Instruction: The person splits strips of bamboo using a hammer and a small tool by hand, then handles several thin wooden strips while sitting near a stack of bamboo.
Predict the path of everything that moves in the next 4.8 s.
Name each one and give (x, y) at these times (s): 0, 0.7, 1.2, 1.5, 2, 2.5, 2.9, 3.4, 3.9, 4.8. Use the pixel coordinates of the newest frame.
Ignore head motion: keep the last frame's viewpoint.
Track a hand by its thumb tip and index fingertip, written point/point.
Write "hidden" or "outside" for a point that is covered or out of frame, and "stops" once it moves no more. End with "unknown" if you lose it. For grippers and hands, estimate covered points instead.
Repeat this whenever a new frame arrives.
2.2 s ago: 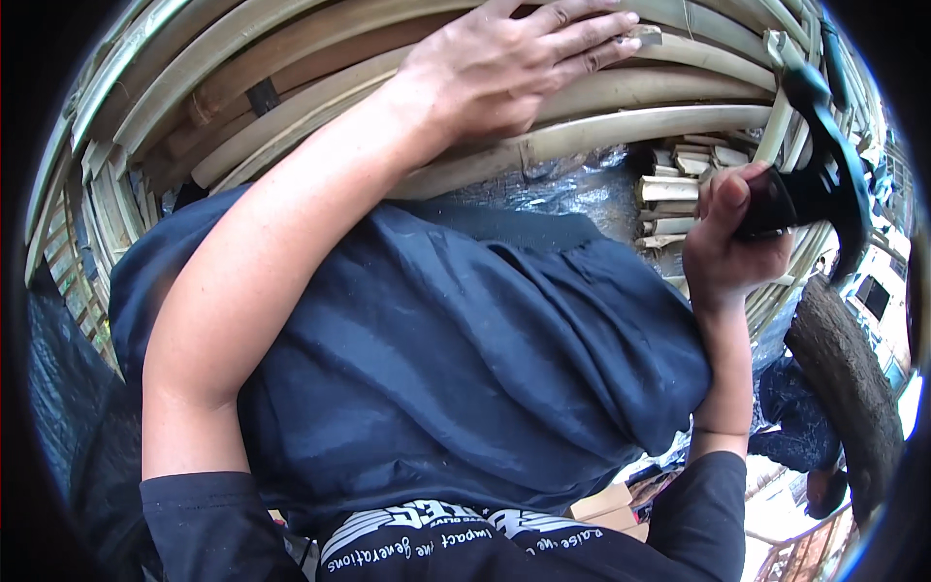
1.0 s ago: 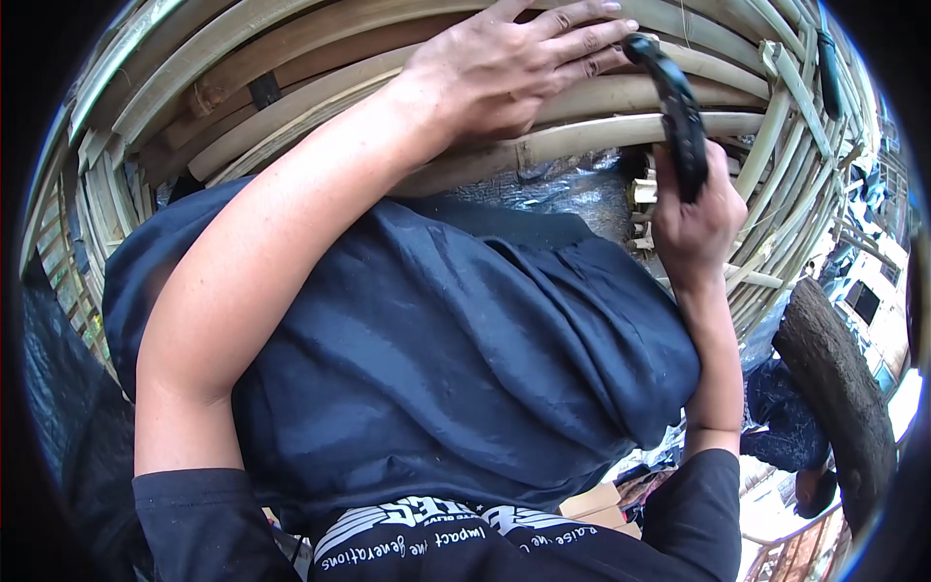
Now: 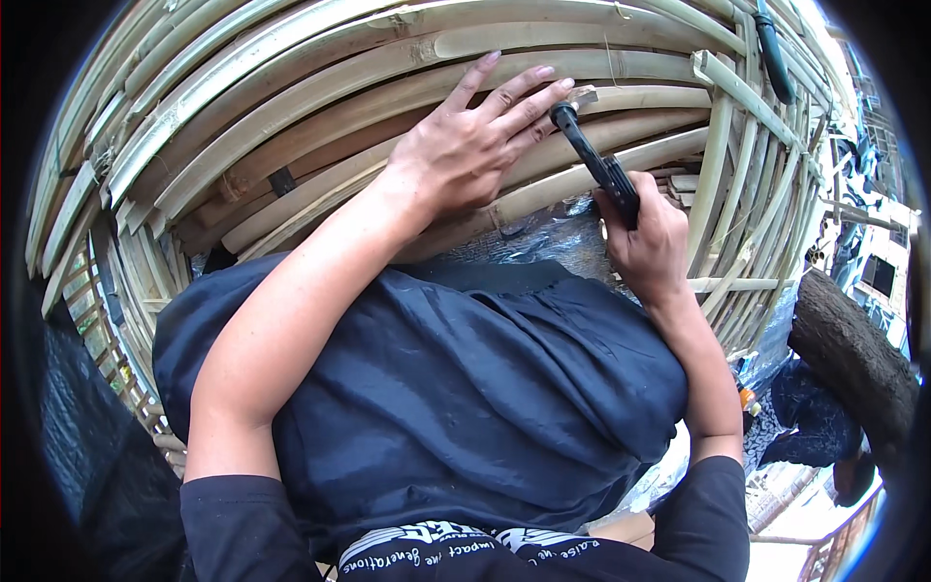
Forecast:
black claw hammer multi-tool: (611, 178) (613, 165) (630, 170) (623, 173) (628, 174) (620, 181) (662, 187) (648, 183) (627, 172) (806, 285)
left hand: (512, 149)/(572, 111) (508, 140)/(571, 105) (522, 148)/(580, 109) (516, 150)/(581, 111) (515, 146)/(577, 109) (517, 151)/(582, 114) (515, 142)/(576, 104) (511, 146)/(578, 109) (511, 143)/(578, 108) (502, 133)/(522, 116)
right hand: (605, 207)/(627, 184) (599, 195)/(622, 180) (609, 200)/(624, 192) (611, 204)/(632, 190) (619, 197)/(637, 190) (608, 214)/(628, 206) (606, 199)/(626, 193) (603, 200)/(620, 195) (614, 195)/(632, 186) (745, 261)/(744, 254)

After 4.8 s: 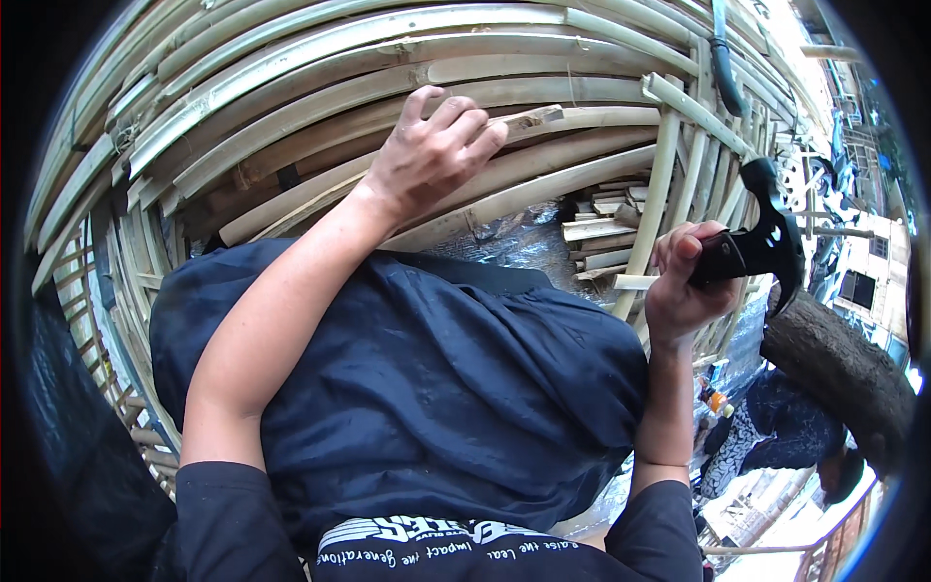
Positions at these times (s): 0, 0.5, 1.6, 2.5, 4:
black claw hammer multi-tool: (745, 253) (777, 267) (649, 239) (598, 293) (517, 552)
thin bamboo strip with a knot at one end: (356, 180) (481, 86) (437, 443) (380, 386) (422, 568)
left hand: (479, 144)/(496, 130) (470, 96)/(490, 54) (427, 467)/(436, 420) (405, 390)/(413, 376) (381, 553)/(425, 578)
right hand: (682, 235)/(686, 236) (729, 284)/(692, 287) (653, 236)/(624, 262) (599, 315)/(553, 317) (506, 569)/(507, 545)

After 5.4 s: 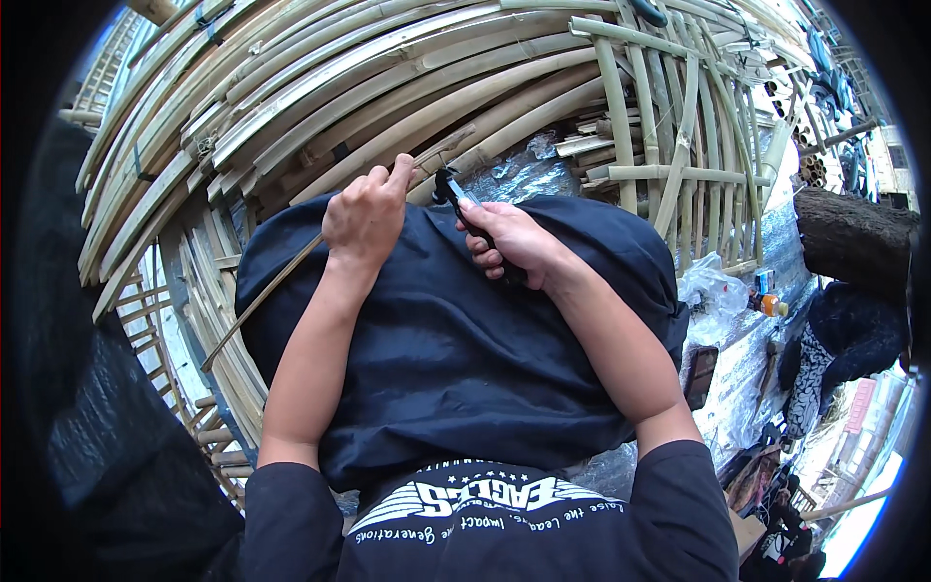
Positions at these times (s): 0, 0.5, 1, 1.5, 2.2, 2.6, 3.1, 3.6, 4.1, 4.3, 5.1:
thin bamboo strip with a knot at one end: (320, 237) (315, 239) (315, 233) (308, 218) (315, 212) (313, 207) (317, 200) (316, 202) (323, 202) stops
left hand: (412, 175)/(399, 167) (410, 171)/(399, 168) (414, 162)/(404, 159) (409, 164)/(401, 158) (417, 168)/(413, 160) (417, 159)/(408, 155) (419, 154)/(411, 148) (416, 159)/(409, 156) (424, 164)/(421, 156) (423, 157)/(419, 147) (416, 156)/(414, 145)

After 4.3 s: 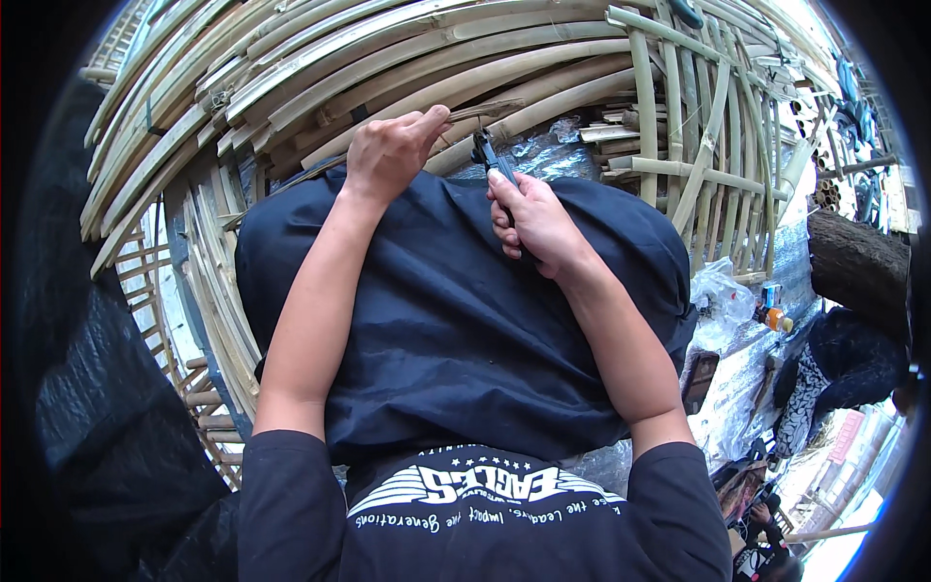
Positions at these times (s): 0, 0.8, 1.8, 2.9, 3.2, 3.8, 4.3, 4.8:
black claw hammer multi-tool: (496, 167) (494, 172) (494, 175) (487, 193) (502, 182) (479, 248) (498, 273) (532, 272)
thin bamboo strip with a knot at one end: (340, 160) (338, 165) (340, 166) (338, 159) (308, 162) (350, 237) (378, 274) (407, 292)
small metal nail: (480, 122) (473, 122) (475, 127) hidden hidden hidden (445, 231) (463, 261)
left hand: (447, 125)/(444, 115) (439, 124)/(438, 113) (441, 130)/(438, 122) (442, 133)/(434, 126) (429, 133)/(424, 120) (375, 231)/(366, 221) (403, 267)/(395, 281) (416, 301)/(418, 314)
right hand: (487, 173)/(491, 197) (482, 179)/(487, 201) (487, 186)/(494, 208) (485, 200)/(482, 226) (488, 197)/(495, 217) (470, 262)/(470, 254) (475, 286)/(499, 297) (512, 295)/(529, 279)

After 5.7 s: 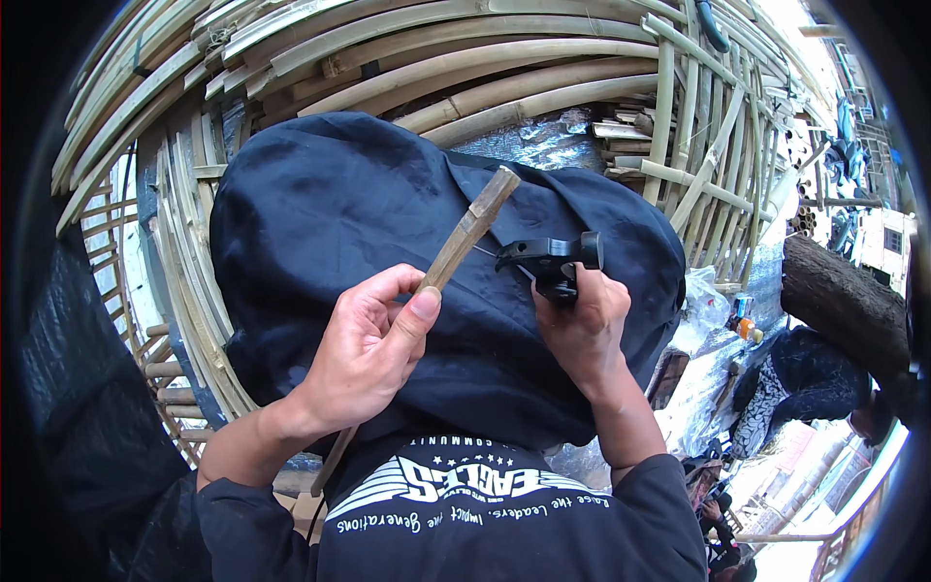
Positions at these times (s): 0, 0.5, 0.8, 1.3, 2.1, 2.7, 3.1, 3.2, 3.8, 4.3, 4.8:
black claw hammer multi-tool: (554, 271) (545, 257) (534, 266) (547, 256) (592, 244) (594, 218) (594, 263) (590, 294) (583, 226) (530, 218) (541, 208)
thin bamboo strip with a knot at one end: (433, 282) (422, 270) (425, 265) (428, 267) (294, 226) (386, 237) (403, 233) (409, 234) (410, 232) (418, 244) (429, 250)
small metal nail: (484, 250) (472, 239) (472, 240) (476, 237) (523, 207) (534, 171) (523, 250) (516, 294) (512, 200) (451, 198) (501, 236)
left hand: (436, 288)/(431, 315) (422, 276)/(419, 307) (427, 274)/(423, 305) (424, 272)/(420, 304) (279, 228)/(302, 257) (368, 197)/(396, 250) (388, 203)/(411, 254) (402, 208)/(419, 259) (408, 209)/(423, 259) (416, 204)/(439, 259) (426, 205)/(447, 256)
right hand: (539, 285)/(561, 256) (533, 267)/(551, 244) (521, 279)/(543, 258) (534, 270)/(553, 249) (577, 258)/(601, 232) (558, 221)/(581, 220) (551, 274)/(577, 269) (546, 305)/(567, 288) (550, 245)/(576, 236) (516, 245)/(534, 224) (523, 230)/(538, 216)

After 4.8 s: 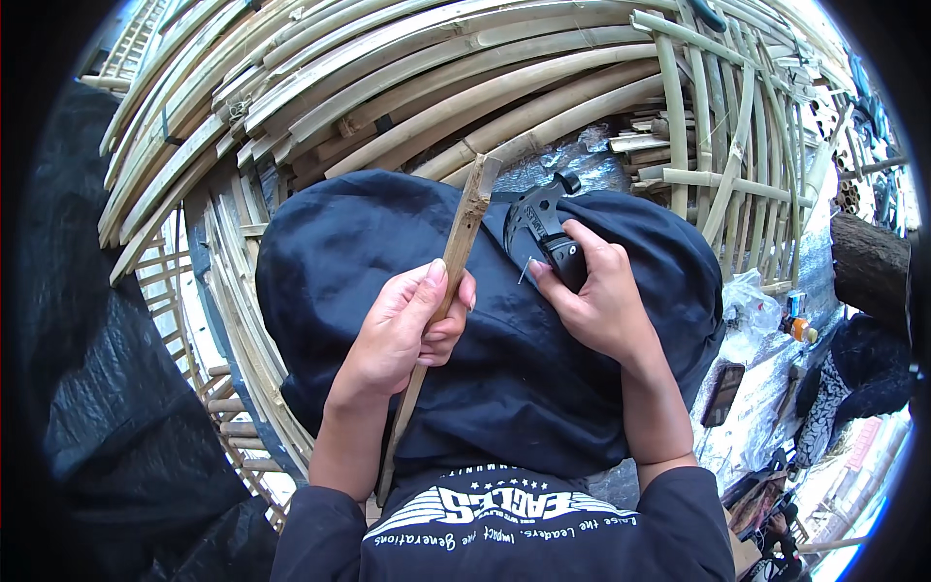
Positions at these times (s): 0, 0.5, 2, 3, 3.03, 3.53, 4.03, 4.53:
black claw hammer multi-tool: (554, 242) (593, 221) (611, 234) (605, 229) (607, 229) (611, 221) (609, 206) (605, 212)
thin bamboo strip with a knot at one end: (444, 298) (392, 292) (495, 349) (494, 344) (494, 343) (485, 354) (488, 359) (479, 355)
small metal nail: (524, 272) (500, 256) (500, 256) hidden hidden hidden hidden hidden
left hand: (435, 257)/(463, 301) (387, 245)/(421, 274) (460, 258)/(474, 241) (464, 228)/(462, 217) (458, 213)/(455, 203) (427, 148)/(421, 148) (445, 160)/(442, 156) (443, 162)/(443, 157)
right hand: (538, 266)/(553, 249) (560, 236)/(572, 238) (580, 229)/(597, 240) (575, 227)/(592, 233) (577, 227)/(594, 233) (587, 221)/(600, 223) (590, 215)/(596, 212) (583, 213)/(592, 218)

